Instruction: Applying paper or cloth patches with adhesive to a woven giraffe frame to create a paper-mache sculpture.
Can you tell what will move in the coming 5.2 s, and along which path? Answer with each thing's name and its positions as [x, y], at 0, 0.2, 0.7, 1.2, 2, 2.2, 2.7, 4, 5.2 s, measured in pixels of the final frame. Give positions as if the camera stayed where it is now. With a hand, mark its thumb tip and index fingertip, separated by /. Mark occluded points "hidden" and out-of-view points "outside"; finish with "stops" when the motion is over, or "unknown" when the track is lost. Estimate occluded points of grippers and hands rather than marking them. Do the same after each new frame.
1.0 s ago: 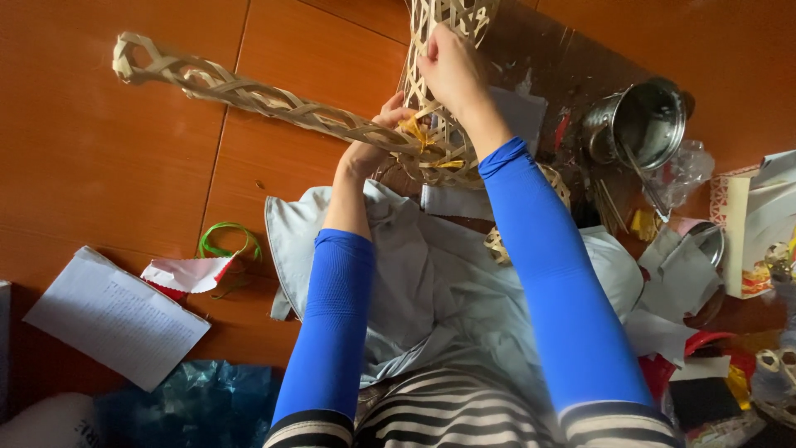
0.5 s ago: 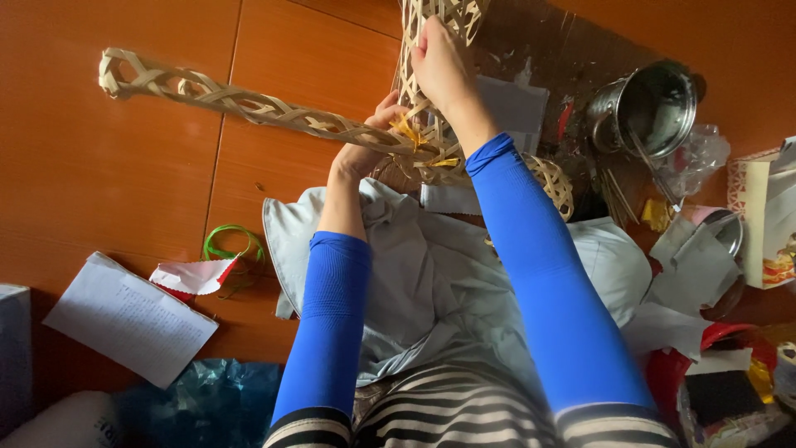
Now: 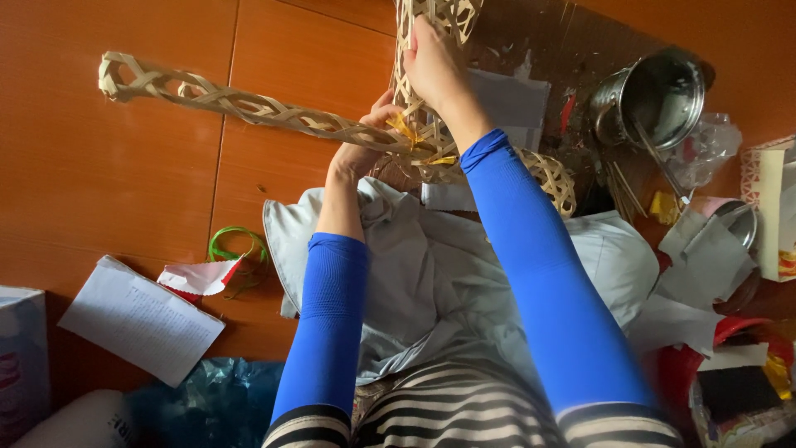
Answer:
woven bamboo giraffe frame: [418, 102] [419, 105] [410, 93] [407, 104] [400, 109] [398, 113] [396, 100] [403, 95] [397, 101]
left hand: [407, 144]/[408, 118] [404, 142]/[410, 110] [404, 144]/[410, 116] [399, 143]/[405, 123] [398, 158]/[402, 127] [398, 184]/[396, 179] [395, 31]/[391, 16] [424, 42]/[415, 40] [409, 46]/[405, 51]
right hand: [411, 50]/[417, 52] [414, 58]/[418, 57] [412, 59]/[417, 60] [403, 64]/[411, 55] [404, 72]/[410, 82] [405, 69]/[408, 80] [395, 79]/[401, 83] [398, 91]/[402, 77] [396, 92]/[414, 81]

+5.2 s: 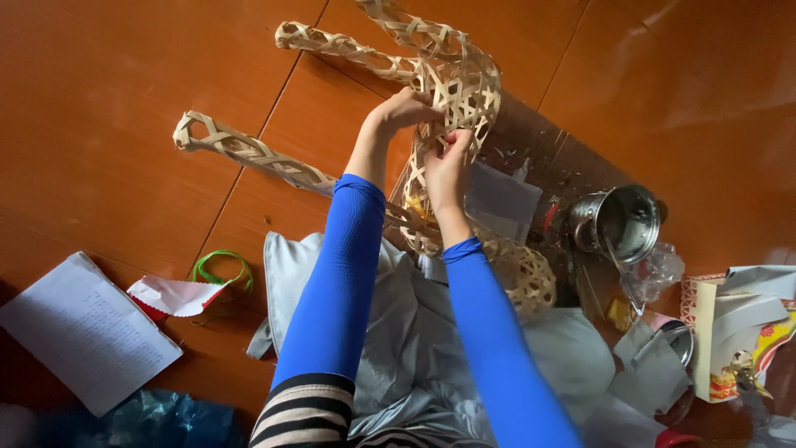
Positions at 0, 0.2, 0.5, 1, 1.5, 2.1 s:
left hand: [445, 112]/[438, 116] [446, 110]/[438, 113] [446, 112]/[439, 113] [437, 123]/[435, 120] [429, 138]/[422, 119] [426, 135]/[418, 117]
right hand: [430, 144]/[448, 138] [429, 143]/[446, 138] [431, 145]/[438, 147] [430, 143]/[432, 150] [436, 146]/[436, 151] [436, 129]/[436, 116]

